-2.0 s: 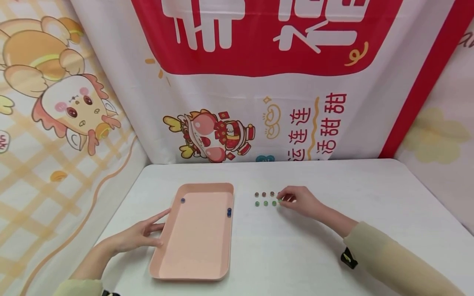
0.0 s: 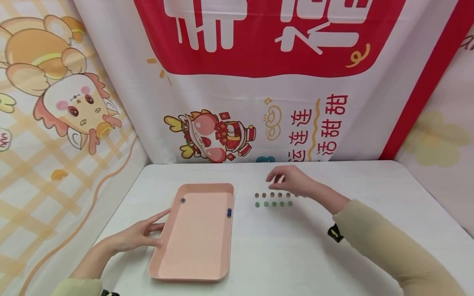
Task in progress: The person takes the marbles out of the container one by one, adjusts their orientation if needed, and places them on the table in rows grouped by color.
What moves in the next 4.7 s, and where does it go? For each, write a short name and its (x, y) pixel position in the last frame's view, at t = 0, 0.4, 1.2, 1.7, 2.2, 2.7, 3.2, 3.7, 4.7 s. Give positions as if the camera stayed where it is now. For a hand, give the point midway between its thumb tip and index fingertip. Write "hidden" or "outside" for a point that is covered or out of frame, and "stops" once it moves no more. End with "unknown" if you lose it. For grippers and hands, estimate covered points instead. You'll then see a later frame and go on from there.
blue glass marble: (230, 210) (230, 210) (230, 210) (228, 212) hidden hidden hidden hidden (260, 205)
right hand: (263, 185) (232, 194) (216, 211) (220, 211) (220, 212) (218, 210) (223, 201) (237, 197) (255, 206)

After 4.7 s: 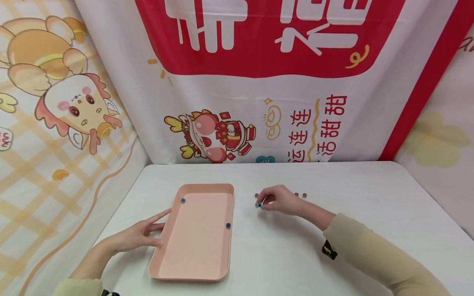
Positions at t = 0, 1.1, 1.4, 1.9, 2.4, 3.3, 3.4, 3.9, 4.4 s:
right hand: (256, 205) (253, 215) (252, 211) (238, 205) (217, 218) (219, 228) (219, 228) (218, 227) (214, 222)

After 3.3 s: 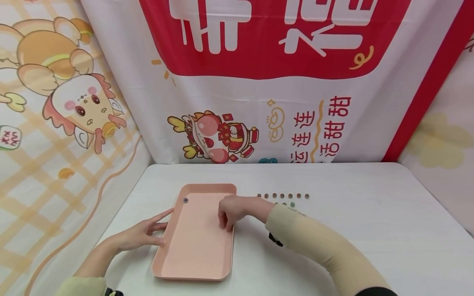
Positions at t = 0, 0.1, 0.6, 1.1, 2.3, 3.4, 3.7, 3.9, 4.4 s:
blue glass marble: hidden hidden hidden hidden (260, 204) (270, 211) (269, 213) stops
right hand: (221, 228) (221, 228) (220, 228) (216, 222) (255, 207) (266, 212) stops

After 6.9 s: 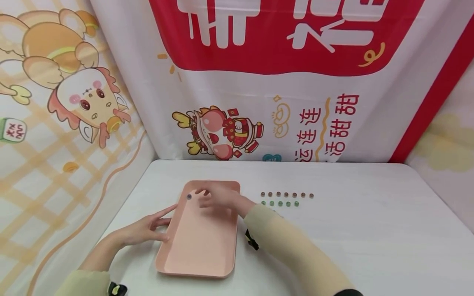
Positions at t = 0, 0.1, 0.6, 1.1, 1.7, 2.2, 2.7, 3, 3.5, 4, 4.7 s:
blue glass marble: (189, 197) (189, 197) (189, 198) (190, 200) (196, 205) (209, 197) (221, 194) (232, 198) (258, 197) (278, 202) (282, 211)
right hand: (193, 199) (190, 201) (184, 202) (185, 205) (194, 207) (206, 198) (215, 196) (226, 200) (253, 198) (273, 203) (279, 212)

